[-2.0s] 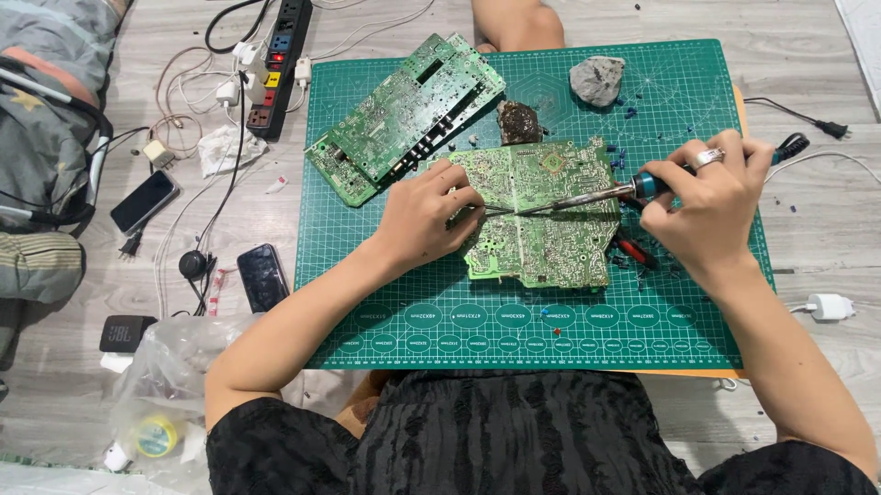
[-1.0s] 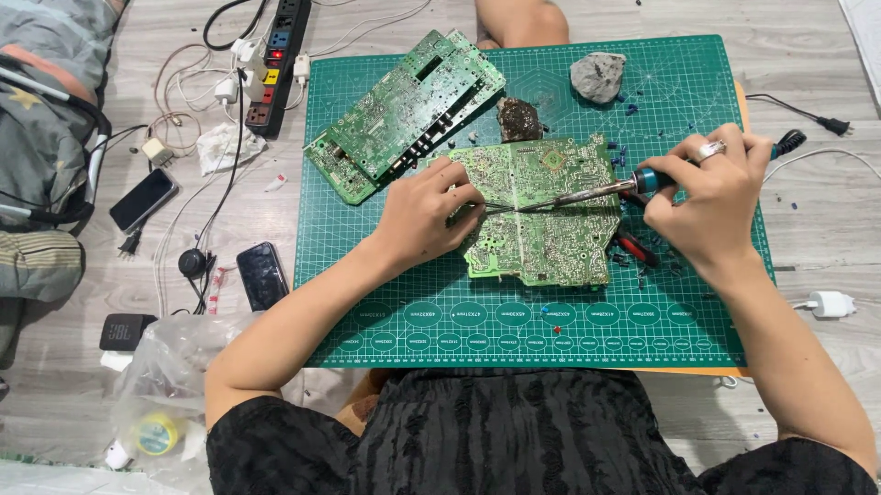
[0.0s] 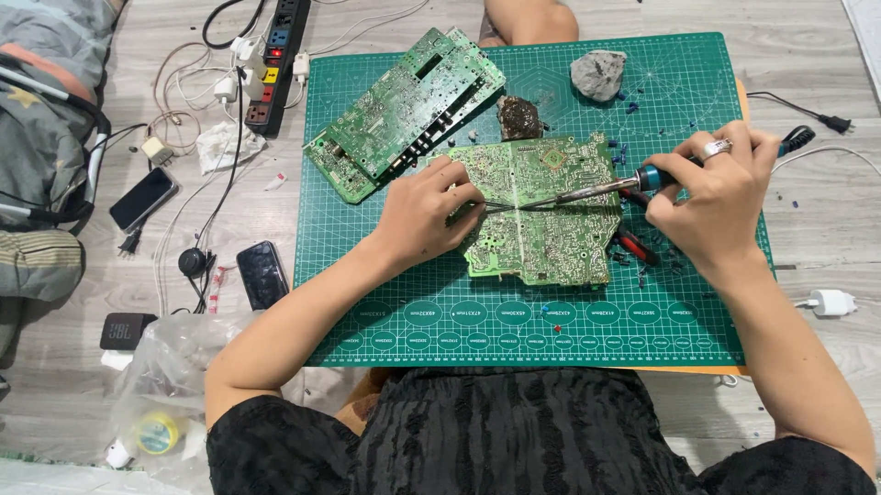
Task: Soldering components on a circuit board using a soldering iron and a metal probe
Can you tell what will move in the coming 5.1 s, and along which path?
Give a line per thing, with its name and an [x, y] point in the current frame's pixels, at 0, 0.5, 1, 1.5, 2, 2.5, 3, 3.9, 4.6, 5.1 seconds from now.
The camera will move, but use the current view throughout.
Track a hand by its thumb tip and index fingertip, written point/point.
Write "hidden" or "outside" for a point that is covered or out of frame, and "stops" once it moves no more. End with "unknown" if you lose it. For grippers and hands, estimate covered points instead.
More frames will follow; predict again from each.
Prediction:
right hand: [676, 177]/[651, 160] [676, 178]/[651, 160] [680, 174]/[653, 159] [679, 180]/[653, 160] [679, 179]/[653, 159] [676, 181]/[651, 161] [674, 179]/[649, 162] [676, 178]/[646, 159] [671, 156]/[662, 151] [673, 164]/[660, 155]

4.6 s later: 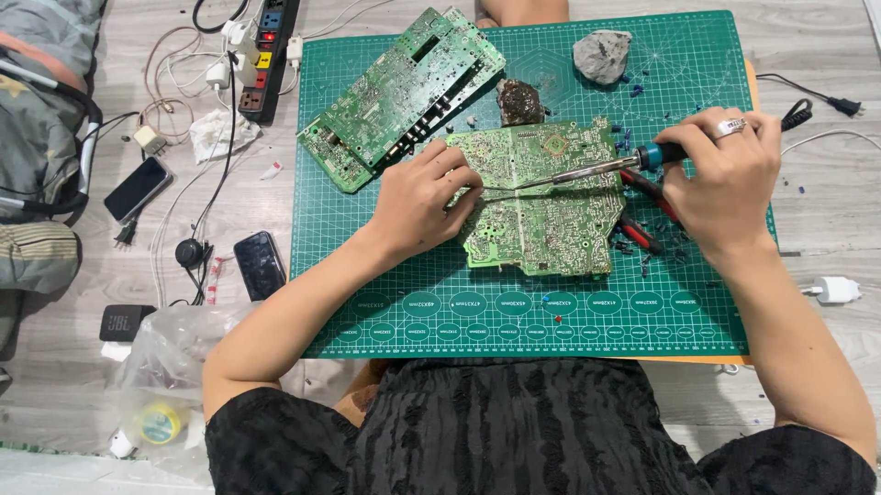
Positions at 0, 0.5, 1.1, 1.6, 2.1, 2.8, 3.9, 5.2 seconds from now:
right hand: [674, 143]/[664, 139] [676, 152]/[662, 142] [664, 162]/[655, 150] [668, 165]/[657, 151] [666, 165]/[653, 152] [676, 163]/[664, 151] stops

